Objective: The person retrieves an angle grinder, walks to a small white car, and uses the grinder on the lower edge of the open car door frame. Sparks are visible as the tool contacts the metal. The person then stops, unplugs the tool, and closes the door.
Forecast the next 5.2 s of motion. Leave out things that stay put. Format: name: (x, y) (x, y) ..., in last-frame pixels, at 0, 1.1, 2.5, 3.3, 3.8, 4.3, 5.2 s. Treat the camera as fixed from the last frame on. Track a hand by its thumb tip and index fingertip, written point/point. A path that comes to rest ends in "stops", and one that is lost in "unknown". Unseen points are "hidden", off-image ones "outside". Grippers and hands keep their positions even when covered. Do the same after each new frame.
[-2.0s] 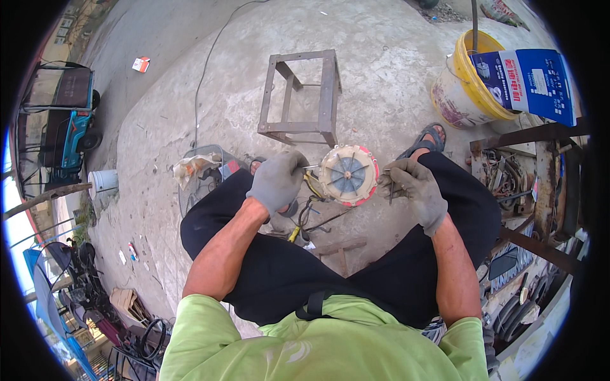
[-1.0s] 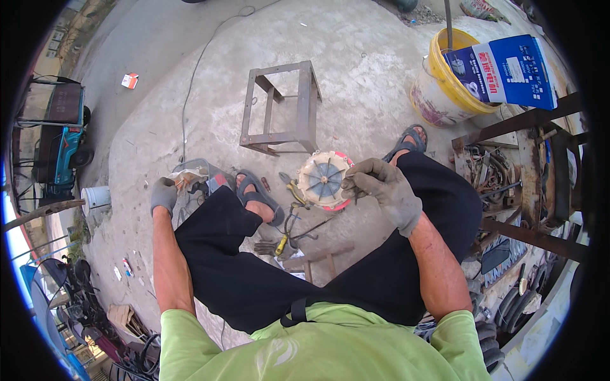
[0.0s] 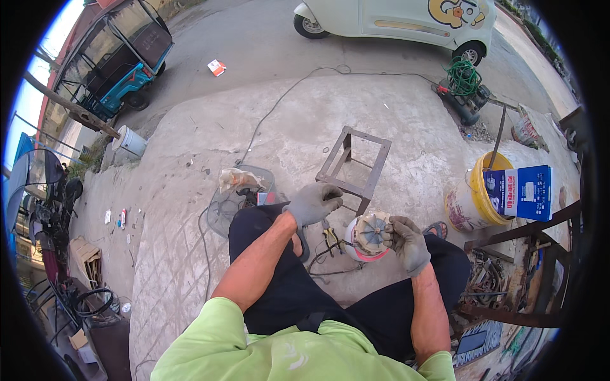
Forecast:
left hand: (338, 203)/(337, 195) (249, 215)/(257, 217) (218, 374)/(228, 371) outside outside outside unknown
right hand: (397, 223)/(391, 220) (400, 244)/(391, 240) (124, 193)/(133, 201) (109, 212)/(115, 216) (97, 299)/(102, 299) (100, 322)/(105, 322) unknown

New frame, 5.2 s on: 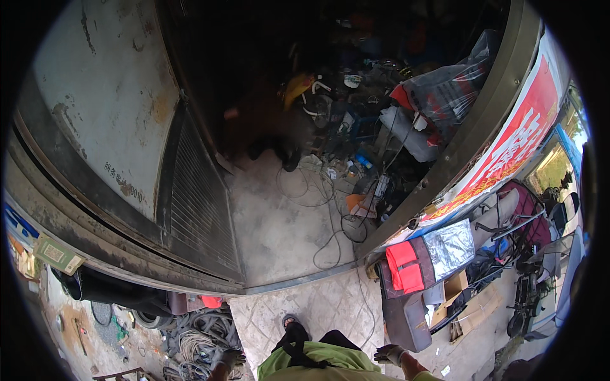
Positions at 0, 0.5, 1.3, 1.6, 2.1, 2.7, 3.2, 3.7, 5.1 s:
left hand: (239, 350)/(243, 353) (233, 292)/(236, 297) (232, 203)/(232, 209) (238, 148)/(240, 153) (283, 140)/(286, 146) (316, 115)/(315, 120) (334, 109)/(331, 112) (371, 96)/(372, 93) (378, 73)/(375, 73)
right hand: (379, 351)/(374, 351) (374, 329)/(372, 328) (349, 283)/(347, 286) (320, 268)/(317, 271) (335, 223)/(334, 224) (317, 204)/(312, 203) (308, 223)/(307, 224) (334, 176)/(331, 177) (341, 161)/(337, 165)

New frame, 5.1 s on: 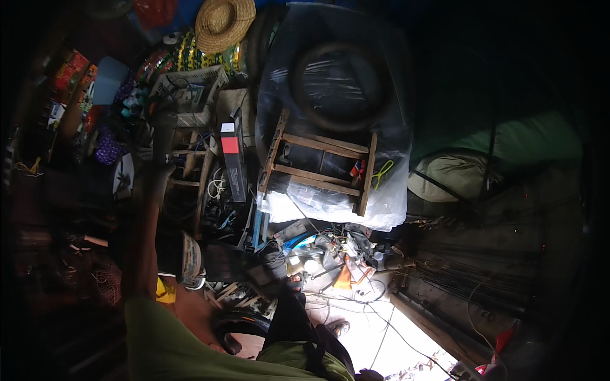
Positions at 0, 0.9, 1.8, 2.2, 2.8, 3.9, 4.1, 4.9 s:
angle grinder with green disc: (164, 138) outside outside outside outside (363, 379) (363, 373) outside
left hand: (173, 166)/(166, 161) outside outside outside outside outside outside outside
right hand: (363, 364)/(359, 364) (389, 371)/(385, 368) (375, 373)/(359, 368) outside outside outside outside outside

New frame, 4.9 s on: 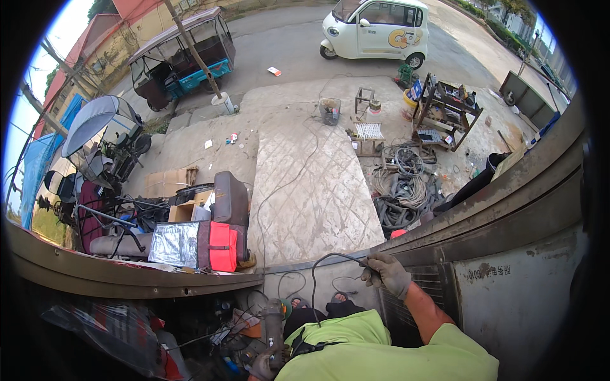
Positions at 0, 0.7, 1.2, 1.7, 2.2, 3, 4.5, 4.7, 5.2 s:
angle grinder with green disc: (274, 329) (251, 244) (243, 238) (253, 229) (250, 189) hidden (268, 83) (294, 60) (346, 41)
left hand: (273, 347)/(283, 347) (247, 251)/(260, 255) (241, 236)/(250, 237) (250, 223)/(258, 227) (249, 187)/(255, 195) (252, 154)/(254, 161) (269, 83)/(268, 87) (294, 62)/(292, 64) (336, 39)/(340, 42)
right hand: (369, 260)/(363, 265) (403, 176)/(394, 180) (380, 114)/(374, 119) (355, 81)/(352, 87) (341, 71)/(338, 75) (312, 59)/(310, 62) (319, 46)/(317, 46) (326, 47)/(324, 46) (344, 44)/(343, 45)

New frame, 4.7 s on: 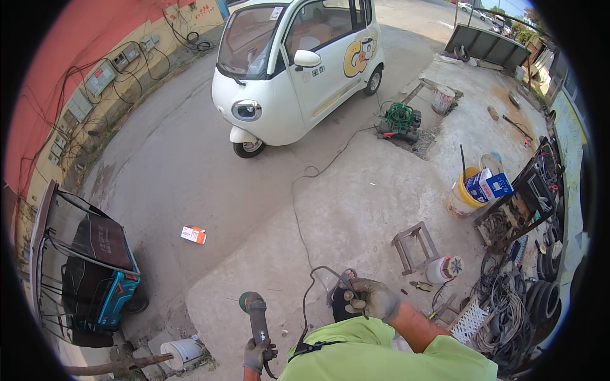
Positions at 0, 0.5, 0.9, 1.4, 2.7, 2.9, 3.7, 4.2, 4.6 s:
angle grinder with green disc: (258, 324) (378, 187) (404, 164) (423, 130) (460, 89) (464, 85) (468, 68) (432, 53) (416, 48)
left hand: (268, 340)/(264, 339) (360, 216)/(355, 200) (377, 165)/(383, 162) (382, 126)/(384, 128) (394, 88)/(396, 94) (397, 97)/(398, 103) (416, 102)/(416, 106) (399, 85)/(399, 88) (426, 96)/(427, 99)
right hand: (354, 285)/(345, 285) (372, 200)/(364, 197) (401, 162)/(400, 153) (426, 125)/(425, 117) (466, 90)/(464, 85) (470, 86)/(467, 81) (469, 69)/(466, 66) (430, 51)/(429, 52) (412, 48)/(414, 50)

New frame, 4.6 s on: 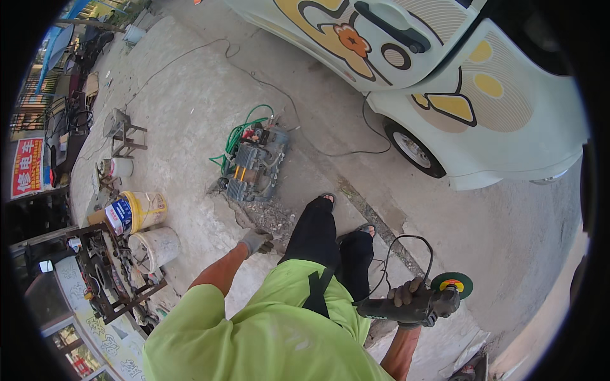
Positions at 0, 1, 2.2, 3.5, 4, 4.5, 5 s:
angle grinder with green disc: (415, 306) (353, 232) (324, 242) (337, 240) (338, 235) (351, 235) (362, 244)
air compressor with green hose: (255, 160) (255, 160) (255, 160) (253, 165) (272, 174) (293, 199) (288, 202)
left hand: (272, 237)/(273, 239) (309, 228)/(307, 231) (224, 276)/(225, 275) (229, 152)/(232, 160) (272, 178)/(271, 189) (289, 217)/(287, 226) (281, 214)/(277, 224)
right hand: (428, 288)/(413, 290) (359, 218)/(356, 226) (322, 232)/(317, 237) (335, 230)/(331, 234) (332, 232)/(331, 232) (344, 230)/(343, 234) (364, 232)/(356, 238)

